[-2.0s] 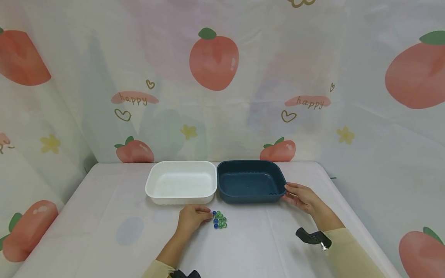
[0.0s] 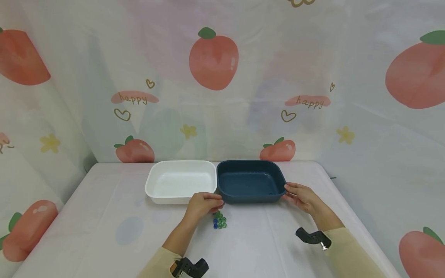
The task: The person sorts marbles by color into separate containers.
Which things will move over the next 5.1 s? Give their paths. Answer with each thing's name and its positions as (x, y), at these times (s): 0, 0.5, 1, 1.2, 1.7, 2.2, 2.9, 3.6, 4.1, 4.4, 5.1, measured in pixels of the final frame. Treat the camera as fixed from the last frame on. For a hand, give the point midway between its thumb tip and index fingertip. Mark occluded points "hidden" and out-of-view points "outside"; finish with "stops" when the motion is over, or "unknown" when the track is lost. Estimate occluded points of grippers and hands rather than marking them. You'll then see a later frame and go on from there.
blue glass marble: (223, 202) (228, 197) hidden hidden hidden hidden (239, 187) stops
left hand: (230, 200) (234, 192) (235, 184) (236, 184) (237, 186) (234, 198) (221, 216) stops

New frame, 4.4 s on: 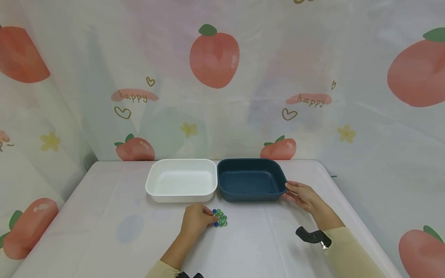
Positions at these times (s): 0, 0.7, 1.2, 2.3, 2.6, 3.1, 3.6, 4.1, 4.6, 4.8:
blue glass marble: (215, 218) (214, 216) (213, 215) (214, 210) (216, 207) (221, 200) hidden hidden hidden hidden
left hand: (224, 218) (222, 217) (221, 214) (221, 209) (223, 205) (228, 194) (233, 186) stops

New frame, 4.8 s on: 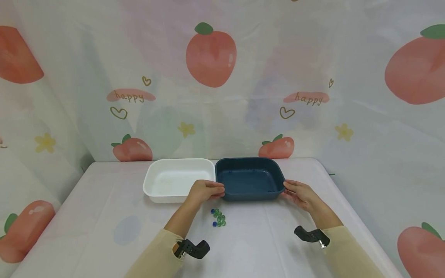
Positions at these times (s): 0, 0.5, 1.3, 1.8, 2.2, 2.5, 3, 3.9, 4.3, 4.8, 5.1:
blue glass marble: (215, 224) (215, 224) (215, 224) (215, 224) (214, 223) (215, 222) (215, 222) (213, 221) (213, 218) (214, 213) (215, 211)
left hand: (231, 187) (227, 199) (218, 214) (220, 218) (222, 220) (223, 222) (223, 224) (222, 221) (221, 220) (221, 213) (223, 210)

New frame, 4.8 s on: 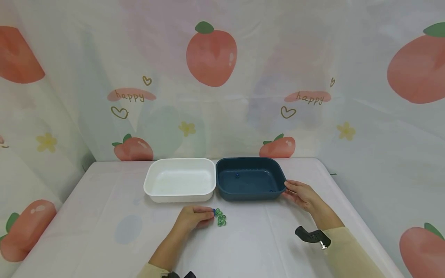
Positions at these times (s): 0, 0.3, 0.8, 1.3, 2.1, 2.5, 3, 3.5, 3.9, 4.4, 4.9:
blue glass marble: (214, 212) (216, 211) (220, 205) (223, 202) hidden hidden hidden (252, 187) hidden hidden hidden
left hand: (222, 213) (223, 210) (227, 204) (231, 197) (234, 188) (236, 186) (239, 186) (239, 186) (237, 189) (227, 188) (222, 192)

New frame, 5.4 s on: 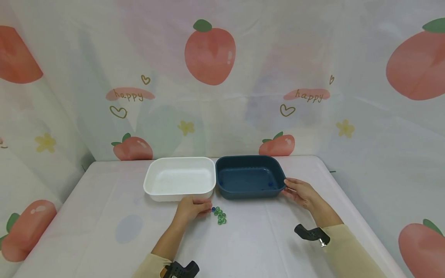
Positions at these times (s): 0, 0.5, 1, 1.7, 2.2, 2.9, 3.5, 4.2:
blue glass marble: (213, 208) (213, 208) (212, 207) (212, 206) (213, 206) (218, 204) (223, 201) (225, 196)
left hand: (219, 203) (220, 205) (222, 207) (222, 207) (220, 205) (224, 203) (229, 198) (232, 190)

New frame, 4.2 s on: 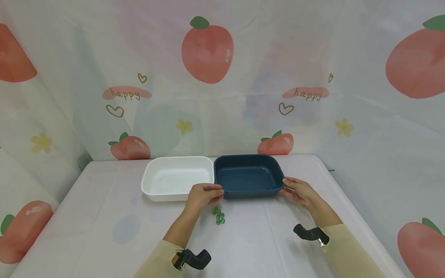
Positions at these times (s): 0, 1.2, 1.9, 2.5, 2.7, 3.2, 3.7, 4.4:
left hand: (231, 189) (235, 183) (234, 183) (216, 181) (209, 181) (188, 179) (172, 176) (148, 172)

